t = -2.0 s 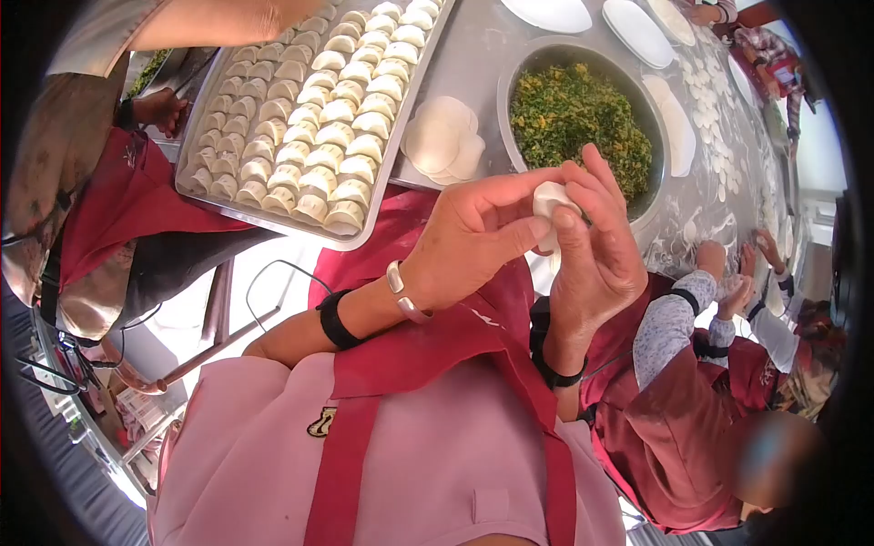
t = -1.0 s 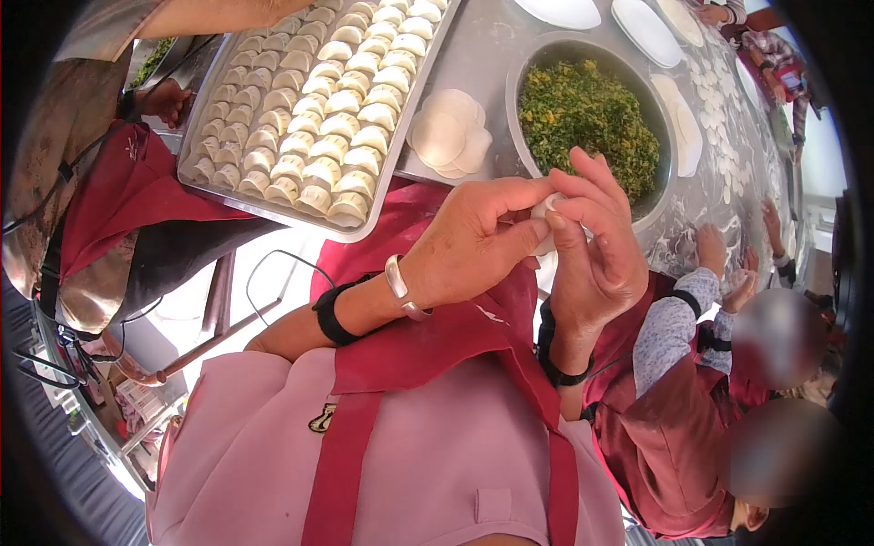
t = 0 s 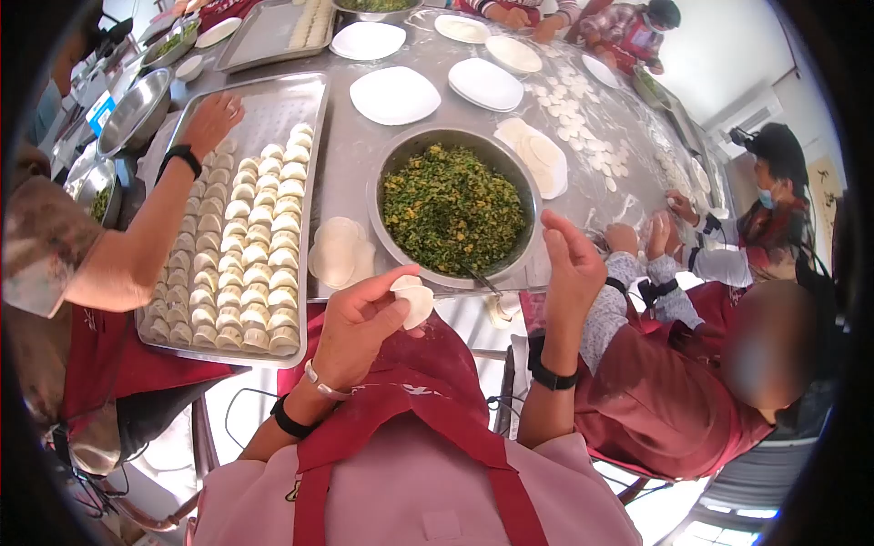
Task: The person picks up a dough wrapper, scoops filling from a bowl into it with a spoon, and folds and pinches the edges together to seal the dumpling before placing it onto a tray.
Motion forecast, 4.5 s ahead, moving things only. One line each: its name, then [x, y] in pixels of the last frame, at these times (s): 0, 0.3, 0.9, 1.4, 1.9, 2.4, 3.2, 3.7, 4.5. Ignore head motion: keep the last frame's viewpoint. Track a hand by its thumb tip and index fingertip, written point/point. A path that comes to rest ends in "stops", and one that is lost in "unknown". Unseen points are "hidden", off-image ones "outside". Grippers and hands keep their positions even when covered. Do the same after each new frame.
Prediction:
folded white dumpling: [411, 302] [398, 314] [408, 283] [420, 261] [437, 276] [424, 297] [405, 271] [407, 263] [412, 268]
left hand: [407, 302]/[415, 269] [393, 315]/[401, 280] [406, 284]/[413, 256] [413, 268]/[423, 230] [438, 287]/[447, 256] [432, 290]/[438, 272] [425, 281]/[422, 246] [384, 259]/[420, 234] [380, 263]/[411, 230]
right hand: [553, 232]/[553, 218] [541, 267]/[547, 257] [542, 211]/[558, 198] [555, 237]/[555, 242] [422, 289]/[428, 245] [408, 283]/[409, 267] [402, 274]/[400, 242] [404, 274]/[404, 230] [423, 274]/[435, 240]

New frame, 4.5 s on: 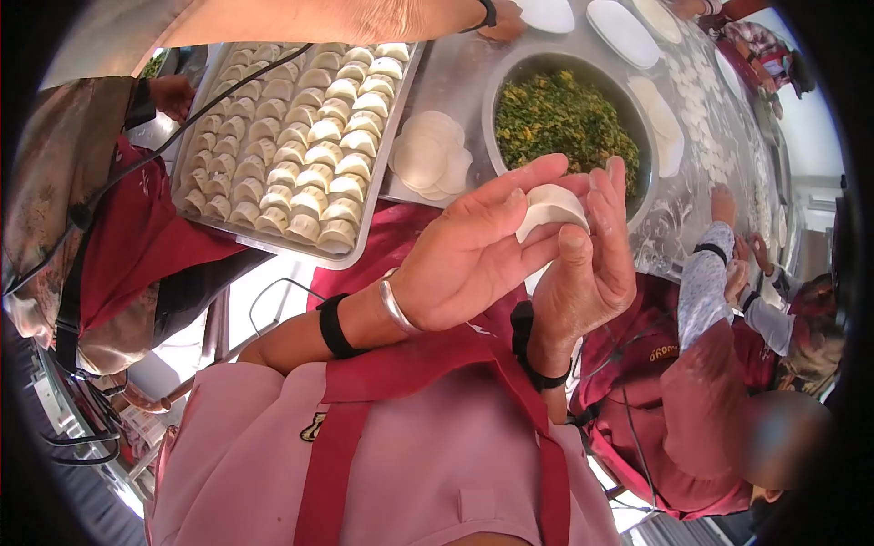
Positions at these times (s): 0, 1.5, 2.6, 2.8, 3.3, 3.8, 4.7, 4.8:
folded white dumpling: [552, 212] [537, 240] [544, 234] [537, 237] [529, 243] [527, 226] [528, 221] [508, 193]
left hand: [519, 193]/[562, 162] [529, 204]/[577, 206] [536, 243]/[553, 199] [533, 246]/[545, 206] [534, 249]/[546, 225] [538, 249]/[549, 210] [520, 195]/[549, 190] [514, 187]/[527, 171]
right hand: [563, 224]/[588, 187] [542, 241]/[554, 220] [547, 221]/[556, 213] [539, 224]/[549, 214] [521, 244]/[542, 214] [523, 232]/[533, 187] [540, 225]/[555, 175] [587, 246]/[598, 195]

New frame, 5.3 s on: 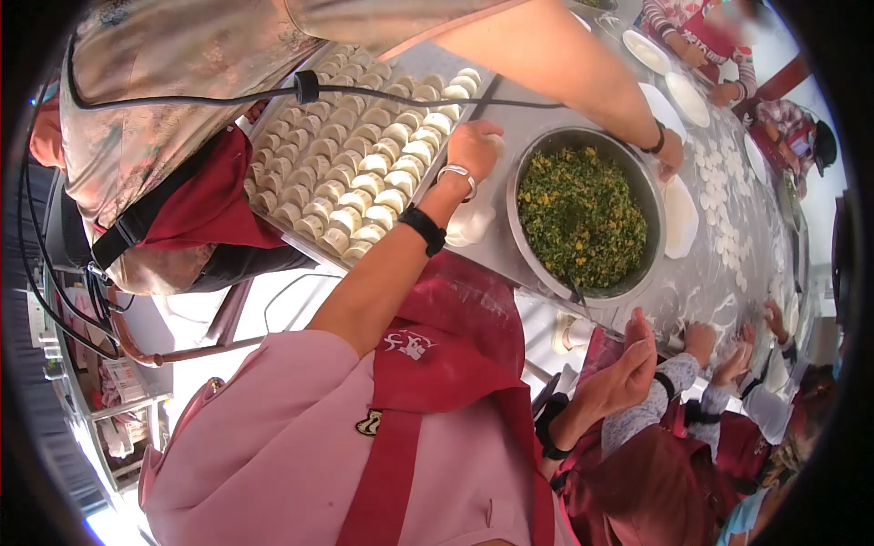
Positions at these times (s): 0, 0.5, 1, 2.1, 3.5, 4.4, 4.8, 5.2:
round dough wrapper: [466, 222] [466, 222] [466, 222] [466, 222] [466, 222] [466, 222] [466, 222] [467, 194]
left hand: [491, 141]/[499, 133] [499, 145]/[507, 137] [429, 72]/[431, 58] [399, 77]/[412, 66] [491, 74]/[495, 65] [414, 220]/[430, 202] [466, 218]/[475, 205] [460, 214]/[459, 216]
right hand: [651, 343]/[643, 317] [636, 327]/[624, 312] [640, 311]/[633, 301] [623, 299]/[625, 289] [650, 314]/[656, 310] [608, 295]/[615, 290] [603, 329]/[620, 316] [571, 313]/[581, 301]

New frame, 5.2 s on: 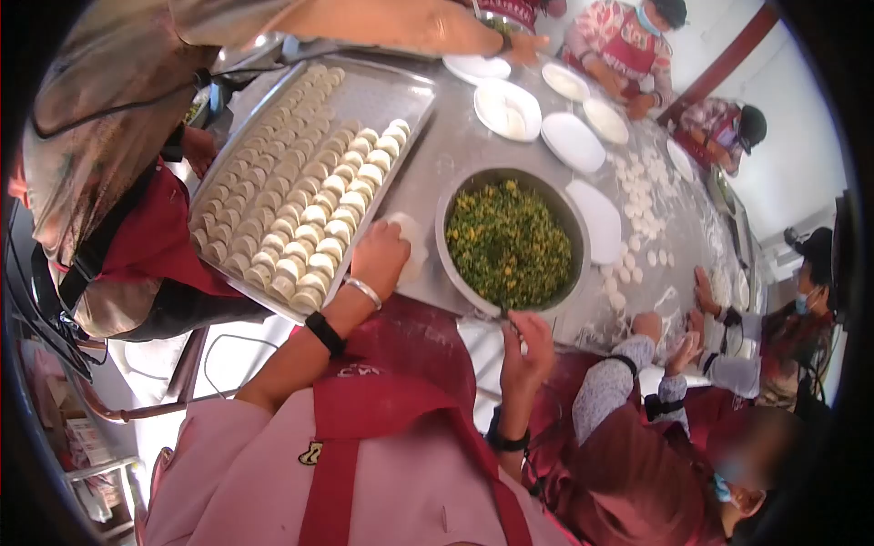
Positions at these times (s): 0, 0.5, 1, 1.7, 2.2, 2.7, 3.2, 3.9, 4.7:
round dough wrapper: [402, 236] [419, 252] [436, 267] [435, 254] [447, 246] [441, 246] [465, 235] [459, 250] [453, 263]
flat metal filling spoon: [511, 324] [533, 291] [526, 279] [532, 268] [545, 276] [531, 263] [523, 252] [514, 265] [500, 281]
left hand: [396, 255]/[396, 257] [413, 254]/[407, 247] [427, 268]/[435, 250] [428, 250]/[442, 242] [441, 237]/[454, 229] [433, 237]/[447, 229] [453, 214]/[473, 210] [443, 221]/[473, 230] [441, 233]/[469, 247]
right hand: [509, 328]/[516, 315] [564, 305]/[561, 301] [544, 283]/[543, 280] [556, 271]/[550, 269] [567, 279]/[563, 277] [555, 266]/[549, 264] [548, 266]/[544, 261] [557, 279]/[549, 274] [540, 279]/[532, 276]

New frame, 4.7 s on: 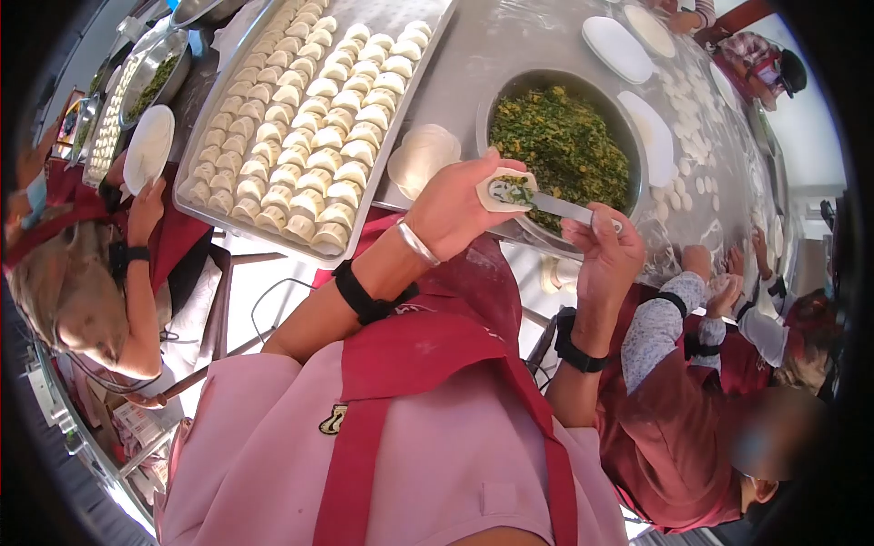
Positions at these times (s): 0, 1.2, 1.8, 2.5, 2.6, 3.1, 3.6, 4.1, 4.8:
round dough wrapper: [507, 190] [501, 166] [503, 156] [502, 195] [500, 195] [495, 193] [515, 202] [525, 221] [527, 184]
flat metal filling spoon: [557, 207] [584, 187] [537, 191] [555, 203] [558, 206] [587, 211] hidden hidden hidden
left hand: [489, 151]/[523, 167] [478, 135]/[510, 143] [484, 119]/[518, 124] [485, 151]/[519, 173] [483, 152]/[517, 174] [481, 156]/[511, 173] [507, 179]/[533, 181] [519, 205]/[543, 200] [532, 188]/[544, 167]
right hand: [606, 211]/[596, 205] [625, 203]/[614, 198] [558, 232]/[559, 221] [613, 210]/[599, 206] [617, 212]/[603, 207] [643, 230]/[635, 223] [528, 247]/[540, 222] [536, 221]/[542, 216] [548, 185]/[560, 171]

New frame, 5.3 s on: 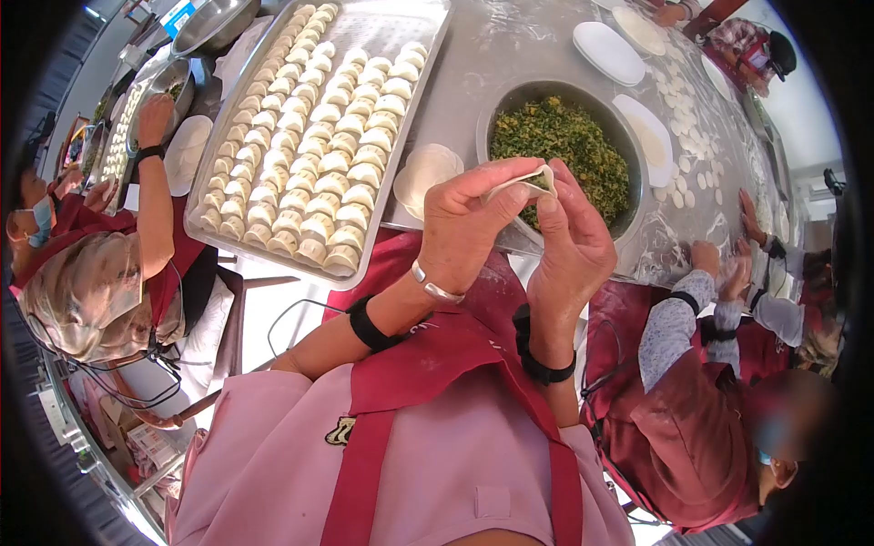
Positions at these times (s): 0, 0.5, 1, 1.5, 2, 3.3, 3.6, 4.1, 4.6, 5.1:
round dough wrapper: [527, 184] [521, 191] [509, 201] [509, 213] [508, 227] [512, 209] [511, 208] [510, 211] [509, 223] [509, 226]
left hand: [522, 188]/[531, 161] [520, 200]/[529, 173] [514, 209]/[522, 182] [502, 218]/[516, 187] [496, 224]/[520, 203] [508, 222]/[520, 180] [509, 228]/[520, 184] [502, 224]/[520, 184] [510, 236]/[522, 192] [503, 229]/[514, 178]
right hand: [545, 197]/[554, 176] [543, 199]/[550, 181] [526, 207]/[534, 193] [520, 220]/[534, 187] [510, 229]/[517, 211] [516, 217]/[530, 185] [504, 221]/[509, 195] [508, 218]/[519, 195] [500, 222]/[513, 188] [502, 215]/[511, 201]

